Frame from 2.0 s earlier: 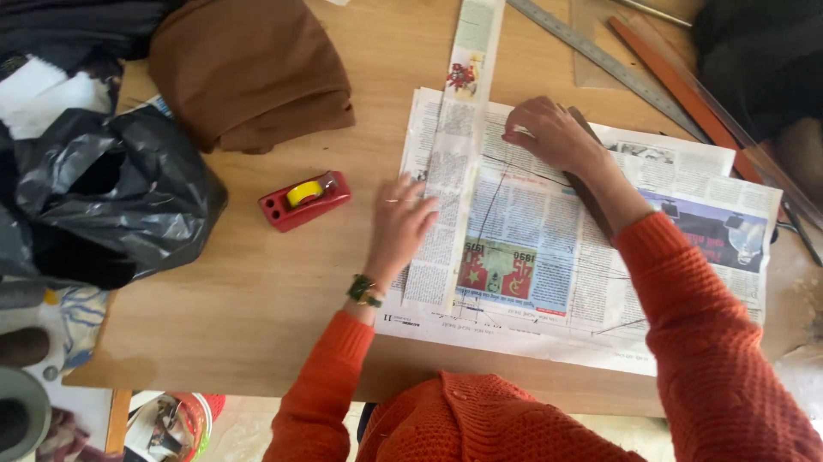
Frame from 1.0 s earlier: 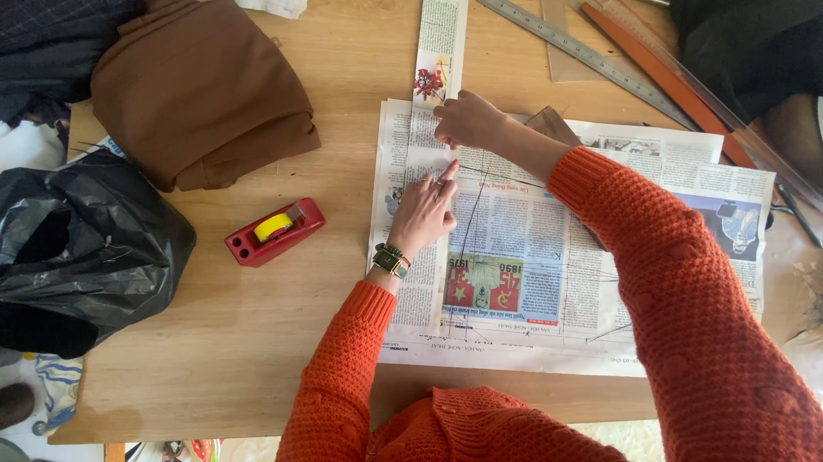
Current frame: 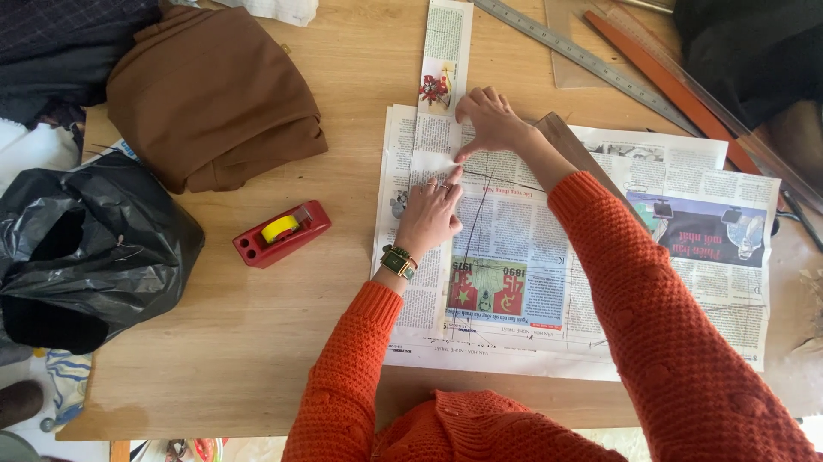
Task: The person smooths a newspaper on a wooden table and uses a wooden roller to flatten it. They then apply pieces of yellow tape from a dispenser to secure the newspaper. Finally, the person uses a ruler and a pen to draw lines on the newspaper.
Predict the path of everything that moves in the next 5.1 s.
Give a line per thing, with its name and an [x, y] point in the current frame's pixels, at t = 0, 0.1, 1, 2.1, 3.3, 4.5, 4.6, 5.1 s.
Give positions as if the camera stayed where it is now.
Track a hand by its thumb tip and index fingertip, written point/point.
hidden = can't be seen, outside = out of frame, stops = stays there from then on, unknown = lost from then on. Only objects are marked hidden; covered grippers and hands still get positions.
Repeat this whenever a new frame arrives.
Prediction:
wooden block: [585, 167] [585, 167] [584, 187] [560, 73] stops
marked newspaper sheet with taped strip: [576, 254] [576, 254] [583, 255] [589, 253] [589, 258] [594, 259] stops
left hand: [453, 220]/[459, 193] [451, 220]/[458, 193] [420, 277]/[399, 257] [409, 272]/[409, 282] [404, 312]/[392, 292] [412, 314]/[382, 288] [412, 315]/[383, 288] [406, 312]/[388, 289]
right hand: [457, 165]/[460, 121] [457, 149]/[463, 115] [566, 208]/[606, 170] [555, 168]/[588, 126] [642, 364]/[663, 357] [629, 365]/[634, 356] stops

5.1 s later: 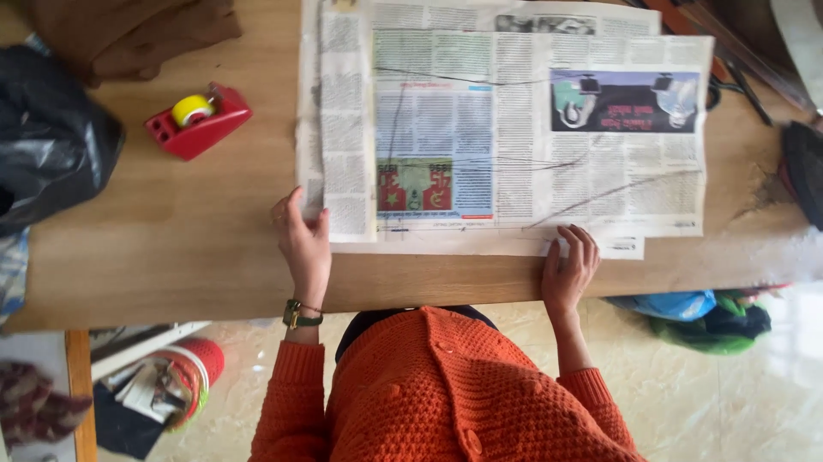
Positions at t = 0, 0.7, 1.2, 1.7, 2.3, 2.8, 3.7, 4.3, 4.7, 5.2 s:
long clear plastic ruler: outside outside outside outside [785, 87] [736, 164] [461, 168] [527, 226] [498, 223] [506, 217]
black pen: [750, 95] [750, 95] [771, 50] [718, 47] [792, 200] [704, 289] [646, 227] [661, 218] [649, 204] [667, 187]
left hand: [325, 211]/[299, 187] [458, 226]/[452, 209] [467, 243]/[462, 223] [468, 251]/[466, 226] [472, 259]/[480, 228] [470, 257]/[479, 238] [542, 229]/[511, 188] [576, 222]/[555, 201] [587, 208]/[585, 208] [578, 205]/[562, 188]
right hand: [556, 241]/[559, 229] [713, 152]/[729, 131] [783, 85]/[783, 71] [736, 54]/[743, 51] [784, 186]/[785, 184] [691, 276]/[718, 279] [638, 218]/[649, 212] [674, 200]/[669, 188] [661, 199]/[665, 177] [672, 179]/[673, 159]

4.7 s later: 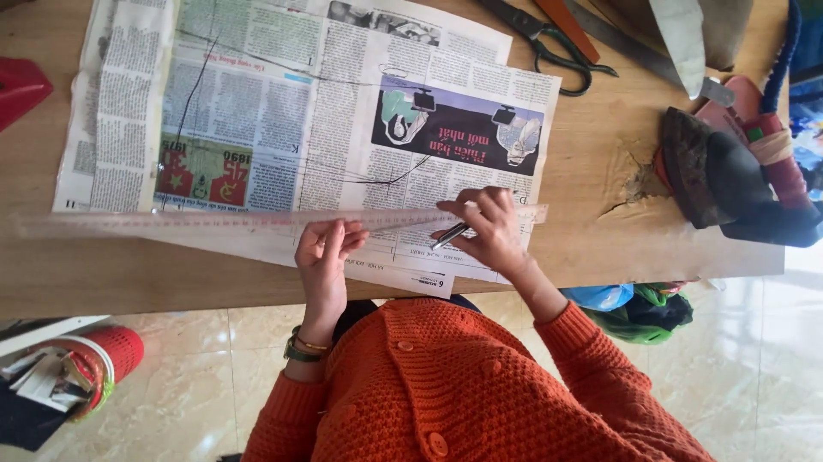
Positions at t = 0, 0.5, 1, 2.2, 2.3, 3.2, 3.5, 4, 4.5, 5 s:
long clear plastic ruler: [283, 223] [296, 220] [273, 254] [391, 251] [378, 223] [316, 243] [305, 247] [300, 251] stops
black pen: [450, 235] [459, 223] [448, 243] [465, 247] [477, 229] [521, 106] [485, 113] [460, 119] [495, 99] [483, 104]
left hand: [338, 224]/[342, 224] [326, 219]/[321, 197] [336, 242]/[341, 212] [362, 269]/[357, 260] [340, 267]/[329, 254] [289, 264]/[277, 257] [286, 260]/[269, 256] stops
right hand: [439, 232]/[444, 208] [446, 212]/[448, 190] [441, 211]/[447, 216] [441, 228]/[459, 223] [454, 207]/[473, 204] [520, 84]/[483, 102] [465, 121]/[460, 124] [438, 135]/[439, 133] [482, 105]/[525, 31] [471, 113]/[503, 56]

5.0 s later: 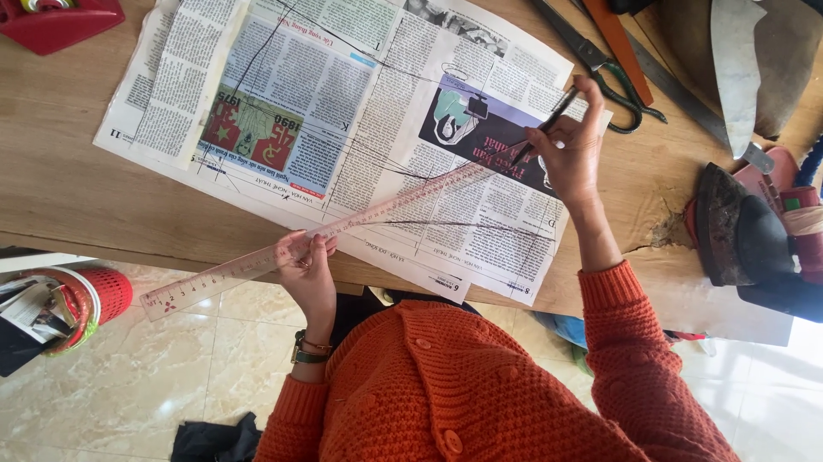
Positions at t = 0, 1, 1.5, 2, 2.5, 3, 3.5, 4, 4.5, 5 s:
marked newspaper sheet with taped strip: [369, 121] [369, 121] [369, 121] [369, 121] [369, 121] [369, 121] [371, 128] [372, 128] [351, 124] [359, 127]
long clear plastic ruler: [331, 231] [330, 230] [330, 228] [322, 226] [383, 253] [450, 271] [412, 267] [415, 257] [442, 271] [453, 289]
black pen: [547, 124] [533, 131] [515, 134] [433, 167] [424, 267] [452, 307] [411, 294] [411, 278] [437, 286] [451, 291]
left hand: [319, 236]/[305, 234] [320, 239]/[304, 233] [318, 235]/[302, 230] [314, 228]/[299, 224] [356, 240]/[355, 227] [346, 138]/[340, 124] [228, 81]/[177, 51] [171, 48]/[167, 62] [162, 61]/[138, 49] [178, 79]/[149, 59]
right hand: [529, 131]/[577, 82] [518, 135]/[530, 129] [491, 142]/[501, 135] [411, 180]/[416, 175] [423, 268]/[424, 252] [434, 298]/[457, 278] [396, 289]/[420, 272] [395, 269]/[421, 257] [424, 282]/[446, 264] [442, 279]/[466, 267]

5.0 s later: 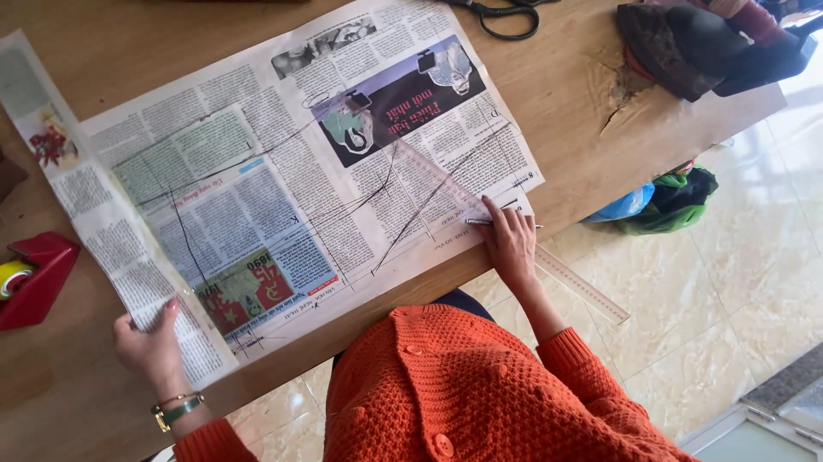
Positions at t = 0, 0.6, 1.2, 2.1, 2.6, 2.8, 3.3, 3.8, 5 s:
long clear plastic ruler: [495, 221] [503, 198] [531, 244] [542, 245] [537, 239] [537, 238] stops
black pen: [495, 223] [509, 211] [548, 275] [544, 265] [541, 258] stops
left hand: [177, 304]/[147, 314] [164, 307]/[139, 319] [307, 222]/[280, 210] [487, 168]/[476, 130] [487, 169]/[480, 129] [490, 167]/[480, 128] [489, 168]/[480, 128] stops
right hand: [481, 223]/[487, 198] [502, 212]/[507, 187] [532, 271]/[538, 244] [529, 265]/[535, 234] [530, 261]/[535, 231] stops

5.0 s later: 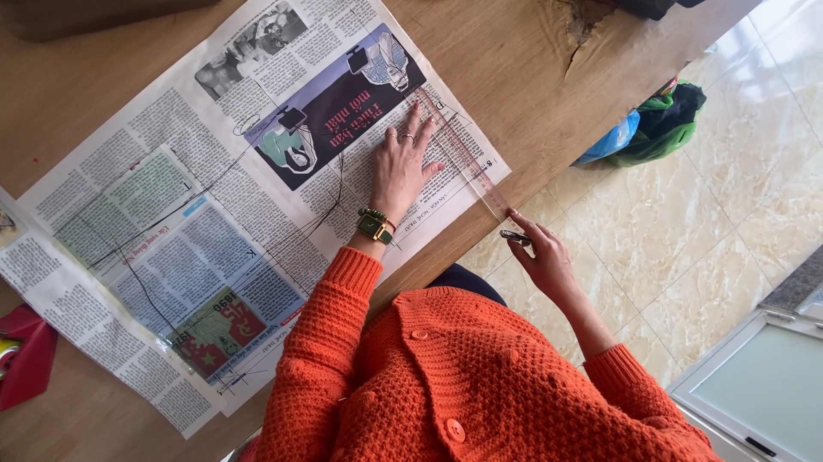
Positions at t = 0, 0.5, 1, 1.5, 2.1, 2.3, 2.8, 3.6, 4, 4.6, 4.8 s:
long clear plastic ruler: [507, 217] [506, 216] [506, 216] [511, 210] [435, 266] [426, 278] [423, 286] [418, 289] stops
black pen: [516, 237] [518, 239] [519, 240] [535, 245] [465, 297] [456, 307] [444, 310] [438, 311] [432, 307] stops
left hand: [443, 160]/[428, 118] [442, 162]/[428, 120] [442, 161]/[428, 119] [410, 208]/[402, 181] [404, 272]/[373, 227] [378, 253]/[354, 221] [352, 227]/[336, 196] stops
right hand: [506, 243]/[507, 212] [507, 244]/[506, 213] [506, 244]/[506, 213] [514, 242]/[521, 212] [446, 298]/[445, 268] [437, 309]/[435, 280] [429, 312]/[428, 280] [428, 313]/[426, 279] [423, 311]/[421, 278] stops

